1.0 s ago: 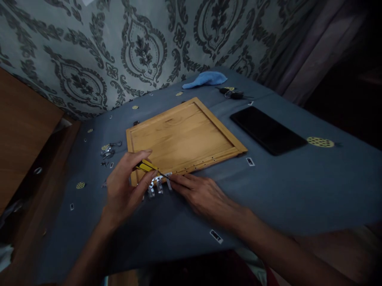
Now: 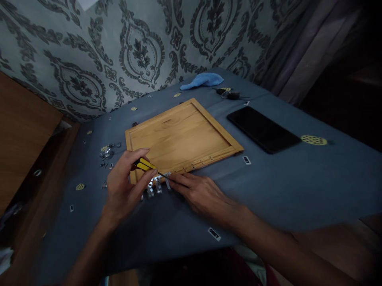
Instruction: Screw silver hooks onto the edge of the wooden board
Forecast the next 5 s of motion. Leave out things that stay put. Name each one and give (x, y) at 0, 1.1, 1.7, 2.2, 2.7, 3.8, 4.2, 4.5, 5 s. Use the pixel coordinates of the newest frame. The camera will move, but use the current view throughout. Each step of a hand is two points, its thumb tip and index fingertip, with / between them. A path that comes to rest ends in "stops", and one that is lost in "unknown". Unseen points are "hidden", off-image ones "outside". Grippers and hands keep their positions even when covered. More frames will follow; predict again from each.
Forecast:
left hand: (153, 168)/(151, 150) (146, 165)/(138, 146) (147, 167)/(145, 149) (156, 170)/(152, 154) (158, 171)/(160, 155) (152, 171)/(156, 151) (149, 169)/(153, 149) (149, 167)/(152, 147) (152, 167)/(159, 148)

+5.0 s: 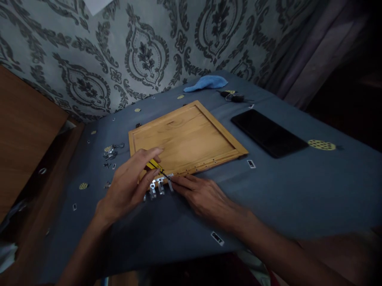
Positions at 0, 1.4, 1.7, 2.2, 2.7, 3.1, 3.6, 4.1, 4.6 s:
yellow and black screwdriver: (157, 166) (149, 164) (152, 165) (155, 168) (156, 166) (157, 167) (155, 167) (149, 164) (151, 165)
left hand: (156, 169)/(164, 150) (146, 164)/(145, 144) (151, 166)/(151, 147) (159, 170)/(158, 154) (157, 169)/(156, 148) (157, 169)/(160, 150) (158, 169)/(159, 154) (146, 164)/(144, 145) (150, 166)/(151, 148)

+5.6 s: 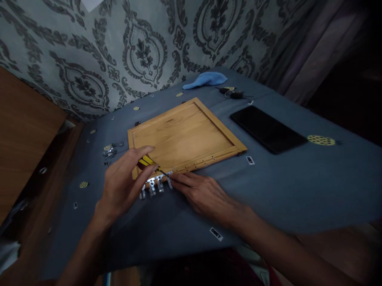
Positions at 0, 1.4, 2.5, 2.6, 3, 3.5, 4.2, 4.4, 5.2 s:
left hand: (154, 164)/(156, 150) (157, 164)/(156, 150) (150, 161)/(148, 143) (150, 162)/(149, 144) (152, 164)/(154, 147) (160, 158)/(162, 143) (160, 163)/(164, 147) (160, 160)/(161, 146) (161, 164)/(163, 149)

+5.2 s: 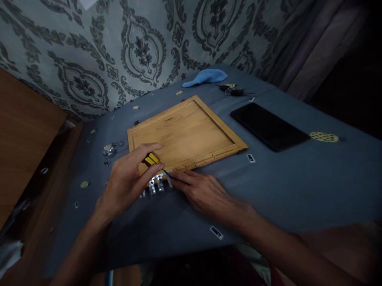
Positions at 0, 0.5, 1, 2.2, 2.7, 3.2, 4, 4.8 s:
left hand: (161, 163)/(162, 148) (156, 162)/(156, 147) (158, 161)/(157, 146) (159, 163)/(158, 150) (155, 162)/(154, 144) (152, 163)/(157, 146) (151, 161)/(151, 142) (156, 163)/(155, 148)

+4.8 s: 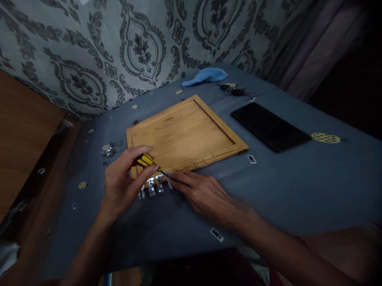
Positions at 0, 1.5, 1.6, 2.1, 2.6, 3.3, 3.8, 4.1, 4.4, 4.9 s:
left hand: (156, 164)/(154, 149) (153, 167)/(162, 150) (151, 164)/(153, 145) (152, 166)/(152, 145) (156, 165)/(154, 148) (158, 166)/(162, 151) (153, 167)/(159, 152) (156, 166)/(158, 151) (149, 159)/(146, 142) (153, 163)/(155, 148)

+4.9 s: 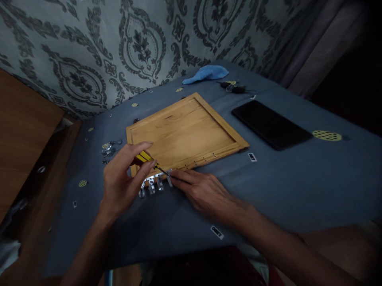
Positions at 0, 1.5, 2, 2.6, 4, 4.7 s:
left hand: (153, 161)/(154, 146) (152, 163)/(154, 145) (148, 160)/(148, 143) (150, 162)/(153, 150) (152, 160)/(154, 154) (155, 161)/(159, 152)

